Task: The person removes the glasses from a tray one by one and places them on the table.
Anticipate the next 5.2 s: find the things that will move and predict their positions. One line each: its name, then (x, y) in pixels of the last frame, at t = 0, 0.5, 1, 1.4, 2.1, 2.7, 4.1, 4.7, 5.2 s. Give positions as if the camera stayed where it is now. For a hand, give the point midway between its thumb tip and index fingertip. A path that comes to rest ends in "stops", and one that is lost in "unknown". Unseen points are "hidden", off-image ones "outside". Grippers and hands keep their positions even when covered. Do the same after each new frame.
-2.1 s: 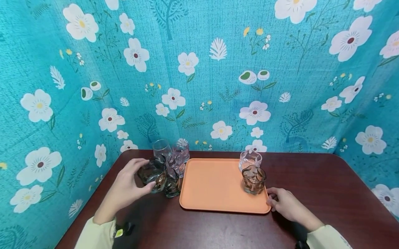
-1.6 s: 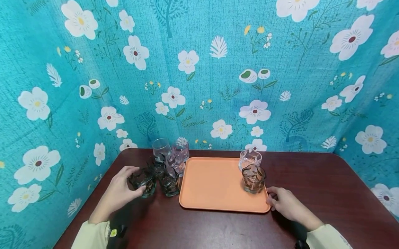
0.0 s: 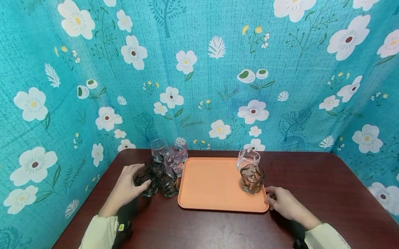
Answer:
smoky gray twisted glass: (252, 179) (252, 179) (252, 179) (252, 179) (252, 179) (252, 179) (246, 178) (224, 175) (202, 178)
left hand: (150, 174) (169, 170) (187, 170) (204, 170) (231, 172) (252, 174) (249, 173) (228, 172) (207, 175)

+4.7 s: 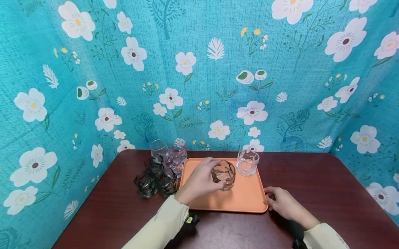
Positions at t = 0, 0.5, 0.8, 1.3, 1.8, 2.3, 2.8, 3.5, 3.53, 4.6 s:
smoky gray twisted glass: (223, 175) (202, 179) (189, 188) (164, 204) (157, 207) (160, 205) (164, 204) stops
left hand: (227, 172) (206, 175) (193, 184) (167, 200) (160, 203) (164, 202) (166, 201) (168, 192) (170, 192) (228, 166)

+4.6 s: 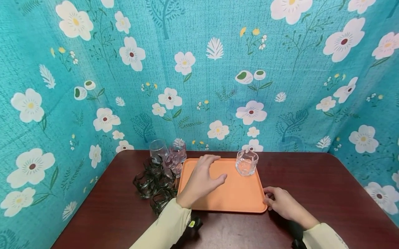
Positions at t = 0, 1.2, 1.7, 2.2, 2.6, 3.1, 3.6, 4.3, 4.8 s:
clear twisted glass: (246, 163) (247, 163) (247, 163) (245, 164) (242, 162) (237, 164) (225, 180) (182, 196) (143, 207)
left hand: (227, 166) (251, 156) (251, 157) (250, 158) (246, 155) (241, 158) (230, 174) (186, 191) (145, 204)

